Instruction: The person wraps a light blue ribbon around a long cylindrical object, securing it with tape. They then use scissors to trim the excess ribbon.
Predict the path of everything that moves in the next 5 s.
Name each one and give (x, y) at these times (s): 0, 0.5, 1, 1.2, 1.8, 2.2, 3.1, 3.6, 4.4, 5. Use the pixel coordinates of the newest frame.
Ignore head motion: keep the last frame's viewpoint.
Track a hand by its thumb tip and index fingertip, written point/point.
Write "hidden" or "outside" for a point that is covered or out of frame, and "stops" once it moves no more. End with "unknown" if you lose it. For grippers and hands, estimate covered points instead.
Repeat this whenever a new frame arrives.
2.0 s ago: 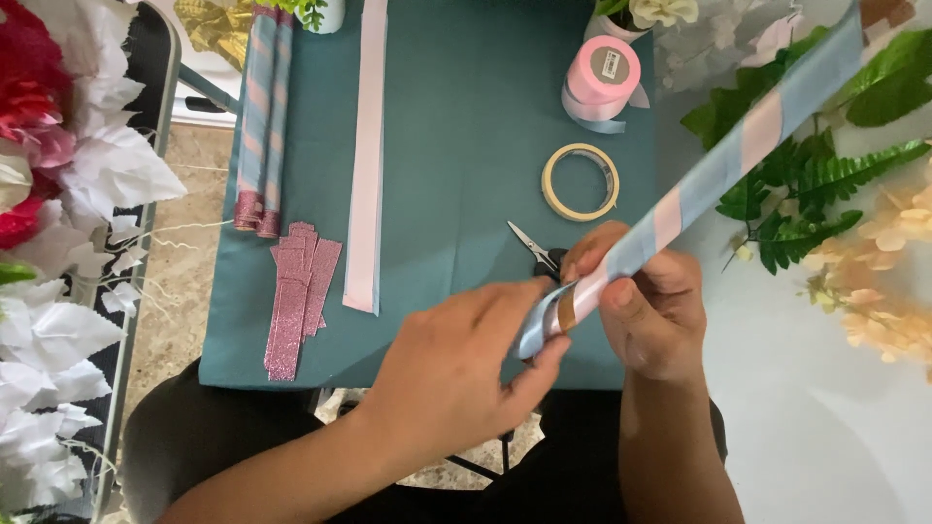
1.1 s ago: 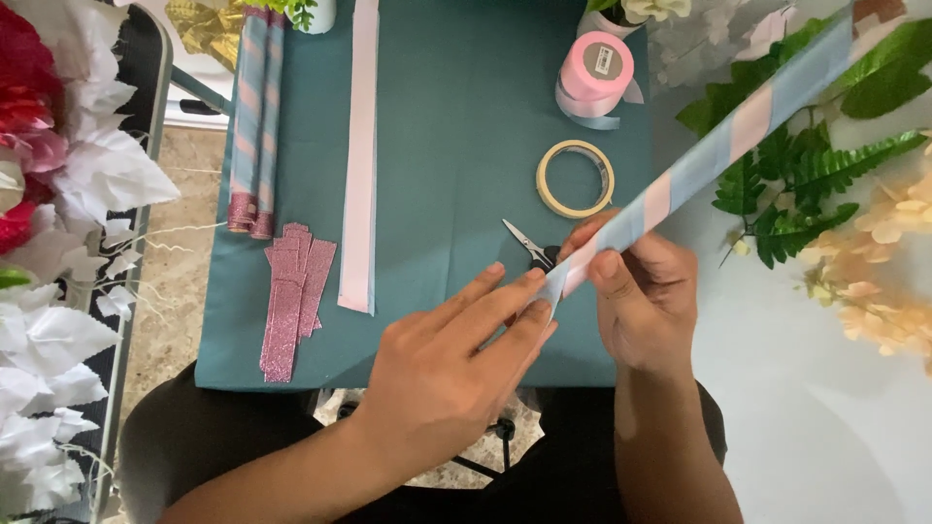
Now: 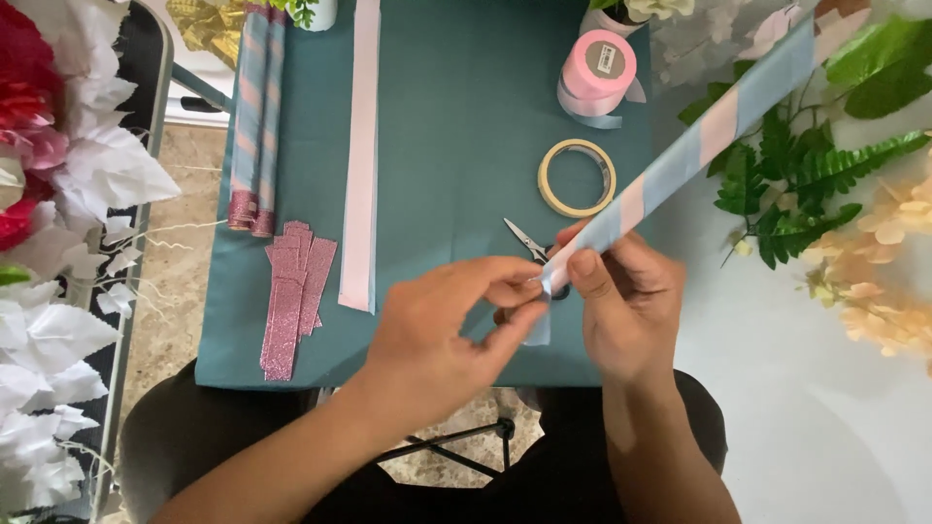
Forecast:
stick wrapped in blue and pink ribbon: (663, 178) (637, 177) (615, 183) (608, 187) (611, 195) (553, 162) (537, 201) (426, 148) (367, 122) (298, 148)
roll of masking tape: (577, 179) (577, 179) (577, 179) (577, 179) (577, 179) (577, 179) (577, 179) (577, 179) (579, 173) (475, 271)
left hand: (537, 309)/(534, 275) (532, 308)/(518, 277) (518, 308)/(516, 295) (515, 303)/(509, 296) (515, 295)/(522, 268) (531, 333)/(544, 305) (549, 356)/(552, 324) (495, 274)/(497, 249) (458, 233)/(463, 210) (453, 214)/(450, 198)
right hand: (580, 254)/(560, 244) (553, 264)/(540, 278) (534, 259)/(521, 280) (527, 259)/(516, 279) (520, 255)/(521, 267) (543, 254)/(531, 246) (530, 273)/(516, 271) (585, 214)/(600, 181) (566, 206)/(567, 202) (519, 277)/(502, 271)

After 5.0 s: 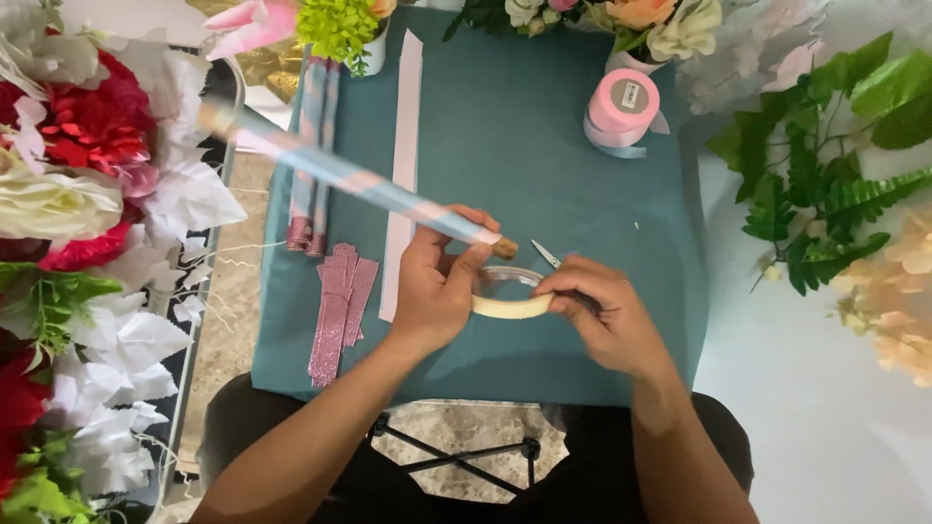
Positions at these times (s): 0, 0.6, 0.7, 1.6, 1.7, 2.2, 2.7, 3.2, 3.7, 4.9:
stick wrapped in blue and pink ribbon: (357, 182) (322, 225) (334, 221) (306, 216) (298, 214) (309, 206) (300, 183) (278, 161) (288, 151) (305, 169)
roll of masking tape: (508, 293) (463, 254) (462, 251) (466, 247) (463, 245) (465, 252) (466, 254) (452, 248) (442, 254) (451, 255)
black-handled scissors: (552, 261) (552, 261) (552, 261) (552, 261) (552, 261) (552, 261) (552, 261) (558, 272) (536, 297) (448, 309)
left hand: (488, 240)/(487, 225) (450, 212)/(450, 201) (455, 211)/(452, 201) (446, 206)/(447, 199) (442, 203)/(443, 194) (453, 213)/(452, 206) (445, 208)/(445, 197) (424, 200)/(422, 188) (426, 196)/(421, 187) (433, 205)/(431, 195)
right hand: (549, 299)/(532, 293) (499, 267)/(502, 254) (502, 264)/(499, 254) (517, 258)/(502, 267) (514, 255)/(498, 264) (508, 259)/(501, 274) (521, 256)/(505, 267) (574, 306)/(585, 284) (573, 299)/(580, 283) (504, 319)/(513, 283)

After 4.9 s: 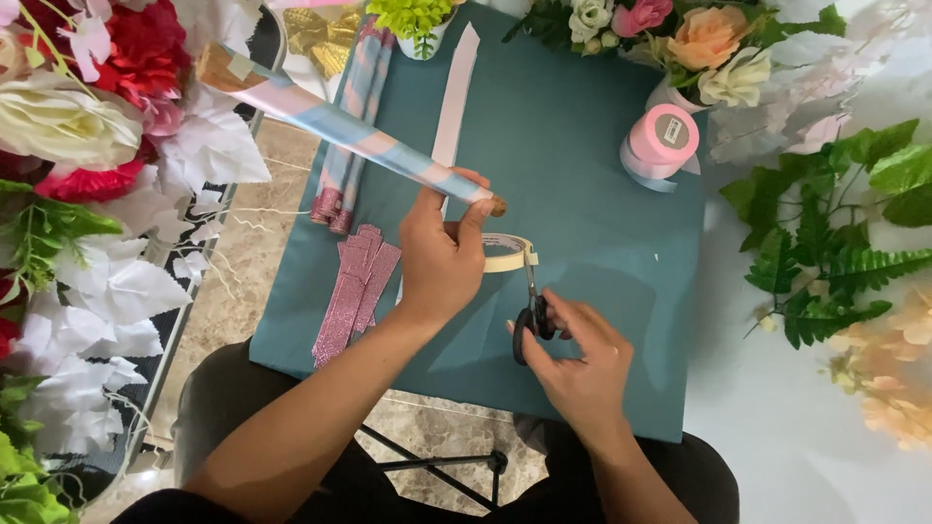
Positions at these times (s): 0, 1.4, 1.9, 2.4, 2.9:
stick wrapped in blue and pink ribbon: (357, 138) (351, 125) (380, 136) (408, 143) (413, 149)
roll of masking tape: (498, 252) (503, 257) (516, 280) (527, 293) (527, 300)
black-handled scissors: (533, 303) (595, 306) (632, 287) stops
left hand: (480, 199)/(479, 189) (487, 199)/(482, 188) (503, 222)/(501, 209) (522, 235)/(522, 222) (521, 240)/(520, 228)
right hand: (525, 326)/(542, 291) (566, 323)/(572, 302) (547, 270)/(543, 261) (546, 275)/(551, 271) (568, 265)/(563, 269)

